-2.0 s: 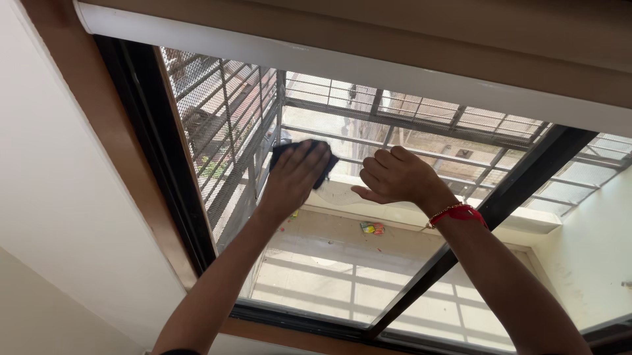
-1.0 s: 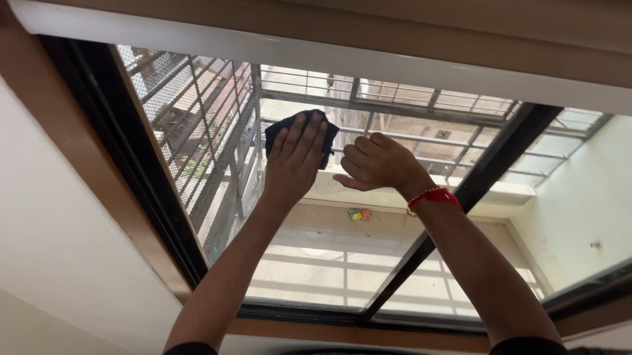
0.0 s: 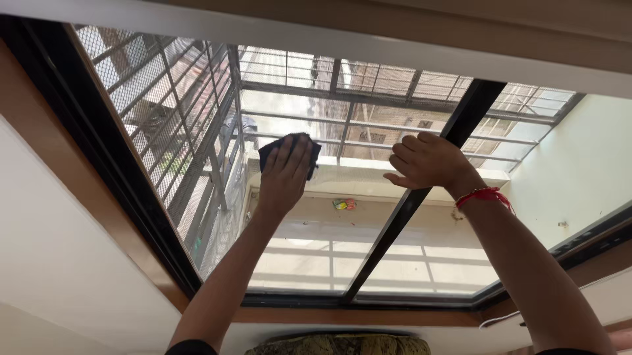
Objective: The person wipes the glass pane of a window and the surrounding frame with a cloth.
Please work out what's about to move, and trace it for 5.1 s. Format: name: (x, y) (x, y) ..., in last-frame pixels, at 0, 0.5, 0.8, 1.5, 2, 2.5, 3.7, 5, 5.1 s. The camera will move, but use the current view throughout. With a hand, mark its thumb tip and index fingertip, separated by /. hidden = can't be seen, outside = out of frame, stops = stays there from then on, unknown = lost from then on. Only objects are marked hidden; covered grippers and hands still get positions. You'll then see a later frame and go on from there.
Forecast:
dark navy cloth: (290, 157) (306, 153) (323, 125) (339, 132) (356, 134) (368, 139) (393, 138) (368, 156) (362, 174)
left hand: (305, 165)/(309, 141) (324, 160)/(328, 137) (338, 136)/(346, 112) (354, 142)/(362, 119) (372, 147)/(382, 123) (383, 149)/(395, 128) (410, 152)/(423, 132) (381, 168)/(390, 145) (375, 182)/(385, 161)
right hand: (385, 173)/(408, 159) (385, 172)/(409, 160) (386, 173)/(410, 161) (385, 174)/(410, 161) (384, 171)/(413, 162) (385, 172)/(410, 162) (434, 137)/(434, 137) stops

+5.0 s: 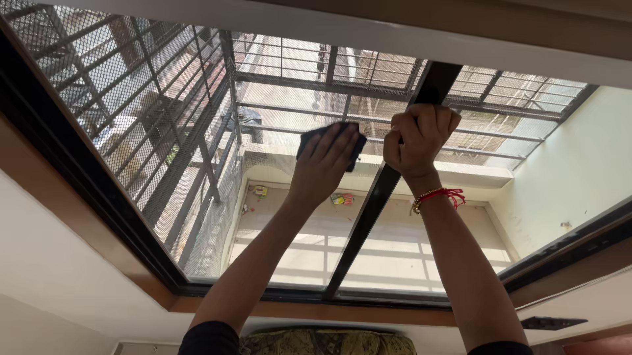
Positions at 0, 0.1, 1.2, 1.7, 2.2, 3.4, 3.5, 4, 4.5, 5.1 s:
dark navy cloth: (332, 146) (326, 165) (340, 169) (340, 157) (347, 154) (339, 141) (313, 138) (306, 140) (319, 134) (294, 141)
left hand: (346, 159)/(355, 134) (340, 173)/(350, 151) (290, 201)/(288, 179) (202, 161)/(181, 150) stops
right hand: (399, 128)/(396, 129) (400, 127)/(397, 128) (315, 186)/(339, 158) (320, 169)/(335, 145) (320, 158)/(341, 142) (323, 151)/(322, 125) (304, 151)/(296, 126) (293, 155)/(283, 137) (303, 151)/(297, 133) (277, 158)/(270, 137)

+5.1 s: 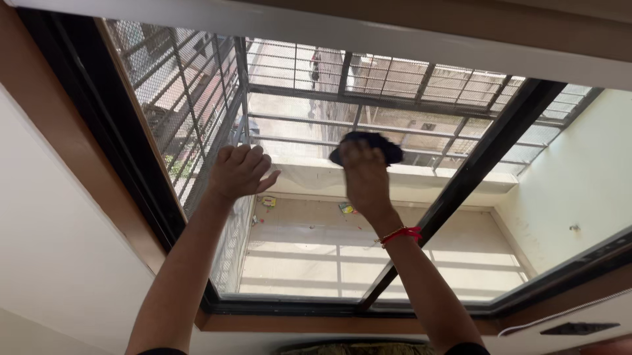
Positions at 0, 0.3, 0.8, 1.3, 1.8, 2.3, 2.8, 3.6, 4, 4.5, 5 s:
dark navy cloth: (366, 151) (394, 155) (392, 152) (370, 147) (332, 141) (312, 135) (277, 132) (264, 137) (222, 146) (214, 145) (197, 143)
left hand: (278, 168)/(261, 161) (278, 167)/(260, 161) (279, 167)/(261, 160) (254, 172)/(245, 156) (142, 153)/(140, 134) (146, 162)/(137, 139) (145, 159)/(135, 139) (149, 161)/(134, 136) (149, 156)/(134, 135) (141, 154)/(133, 135) (137, 152)/(130, 132)
right hand: (348, 167)/(343, 147) (373, 170)/(372, 153) (374, 165)/(379, 150) (356, 162)/(368, 143) (324, 159)/(325, 132) (298, 150)/(293, 130) (266, 148)/(253, 128) (256, 157)/(235, 146) (223, 168)/(200, 156) (211, 162)/(190, 149) (195, 161)/(179, 150)

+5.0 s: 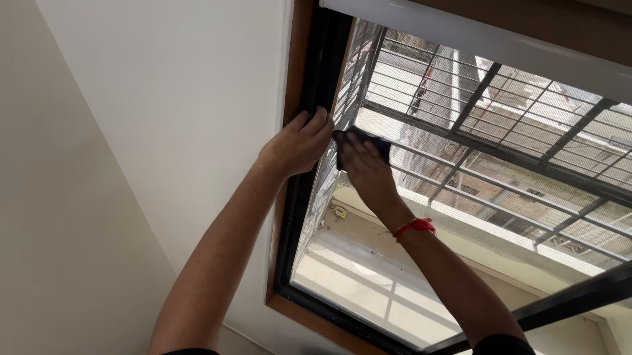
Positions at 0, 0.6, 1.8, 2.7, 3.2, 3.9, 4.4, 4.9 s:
dark navy cloth: (361, 148) (348, 153) (421, 181) (402, 173) (401, 172) (391, 169) (435, 188) (436, 190)
left hand: (319, 142)/(322, 125) (321, 142)/(324, 124) (321, 143)/(321, 127) (327, 145)/(323, 128) (325, 141)/(320, 127) (325, 143)/(319, 127) (331, 144)/(328, 129) (438, 210)/(430, 183)
right hand: (353, 163)/(345, 150) (333, 169)/(330, 152) (393, 196)/(399, 175) (386, 187)/(381, 165) (376, 189)/(378, 164) (365, 190)/(372, 163) (409, 210)/(422, 176) (445, 225)/(447, 192)

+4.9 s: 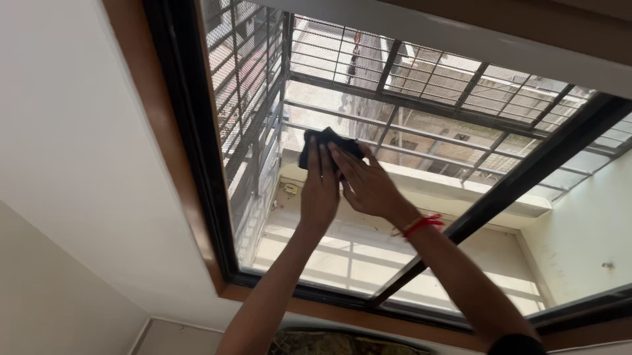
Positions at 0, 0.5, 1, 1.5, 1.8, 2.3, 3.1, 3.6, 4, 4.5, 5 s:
dark navy cloth: (330, 152) (342, 152) (328, 150) (325, 152) (357, 156) (363, 154) (389, 161) (409, 162) (406, 184) (419, 187) (436, 187)
left hand: (337, 171)/(324, 146) (337, 164)/(355, 143) (329, 163)/(349, 148) (324, 164)/(341, 146) (358, 173)/(377, 160) (363, 168)/(385, 158) (386, 178)/(412, 168) (405, 180)/(432, 168) (410, 198)/(428, 182) (425, 199)/(442, 183) (447, 198)/(460, 189)
right hand: (344, 184)/(334, 152) (429, 199)/(419, 175) (425, 206)/(435, 187) (425, 206)/(441, 189) (426, 206)/(444, 189) (426, 205)/(450, 194) (461, 190)/(481, 194) (469, 183)/(487, 193) (471, 182)/(486, 190) (486, 174)/(490, 176) (486, 172)/(492, 177)

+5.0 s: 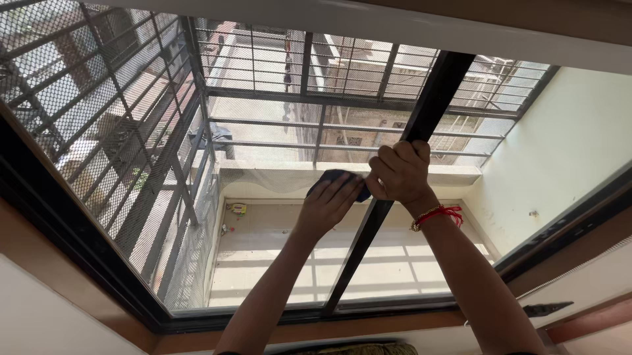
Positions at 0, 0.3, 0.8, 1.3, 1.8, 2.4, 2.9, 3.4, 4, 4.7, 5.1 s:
dark navy cloth: (339, 187) (341, 186) (344, 188) (348, 189) (347, 196) (352, 197) (338, 183) (312, 197) (318, 201) (306, 188) (304, 188)
left hand: (351, 196)/(360, 184) (358, 193)/(363, 180) (356, 198)/(363, 180) (364, 201)/(370, 185) (363, 203)/(370, 190) (361, 204)/(370, 188) (343, 190)/(349, 169) (320, 205)/(323, 181) (305, 206)/(308, 196) (270, 218)/(268, 189) (207, 215)/(235, 181)
right hand: (373, 164)/(379, 168) (371, 166)/(379, 169) (373, 165)/(378, 168) (374, 166)/(381, 168) (375, 168)/(382, 169) (377, 166)/(386, 171) (380, 164)/(386, 171) (382, 165)/(388, 171) (381, 164)/(388, 166) (284, 206)/(293, 174) (292, 196)/(284, 186)

